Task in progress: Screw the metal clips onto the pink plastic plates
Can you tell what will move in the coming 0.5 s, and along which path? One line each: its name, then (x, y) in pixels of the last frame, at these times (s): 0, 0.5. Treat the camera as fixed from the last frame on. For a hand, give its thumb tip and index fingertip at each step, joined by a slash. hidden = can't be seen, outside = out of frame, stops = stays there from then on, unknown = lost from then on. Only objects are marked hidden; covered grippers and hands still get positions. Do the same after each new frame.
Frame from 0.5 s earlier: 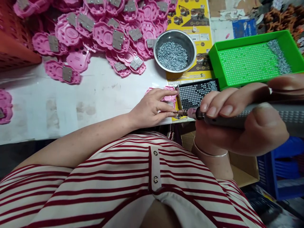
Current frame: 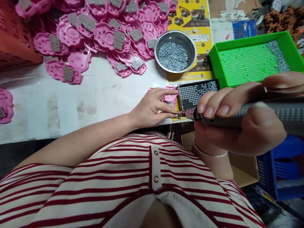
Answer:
left hand: (174, 114)/(179, 112) (172, 114)/(172, 101)

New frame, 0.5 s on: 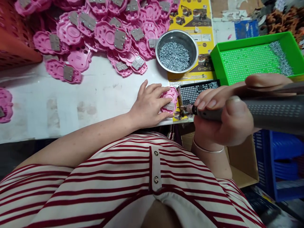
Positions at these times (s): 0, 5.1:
left hand: (173, 114)/(172, 102) (176, 114)/(173, 112)

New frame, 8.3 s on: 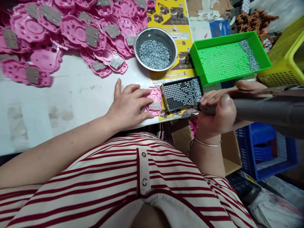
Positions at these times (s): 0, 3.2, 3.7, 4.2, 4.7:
grey electric screwdriver: hidden hidden hidden (203, 90) (215, 107)
pink plastic plate with metal clip: (153, 101) (155, 99) (155, 99) (155, 99) (154, 93)
left hand: (155, 113)/(155, 104) (155, 110)/(156, 99) (155, 110)/(156, 99) (156, 111)/(155, 101) (152, 109)/(149, 90)

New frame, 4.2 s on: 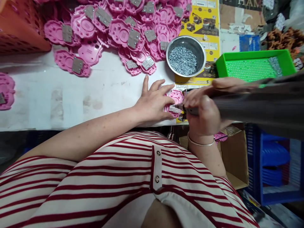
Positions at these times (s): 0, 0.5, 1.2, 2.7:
grey electric screwdriver: (242, 106) (252, 124) (254, 126) (242, 122)
left hand: (173, 116)/(173, 105) (170, 113)/(171, 95) (159, 109)/(157, 107) (160, 107)/(158, 105)
right hand: (197, 100)/(216, 83) (236, 109)/(240, 107) (246, 109)/(262, 95) (236, 105)/(265, 91)

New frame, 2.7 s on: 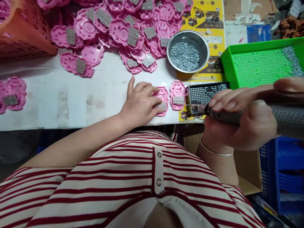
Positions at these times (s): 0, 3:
grey electric screwdriver: (252, 116) (224, 92)
right hand: (244, 96)/(280, 79) (181, 93)/(195, 70)

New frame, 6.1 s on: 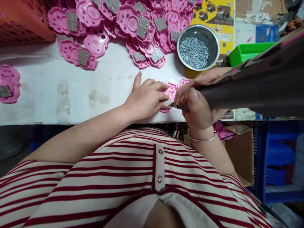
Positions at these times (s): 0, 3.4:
left hand: (165, 101)/(168, 102) (170, 110)/(168, 100)

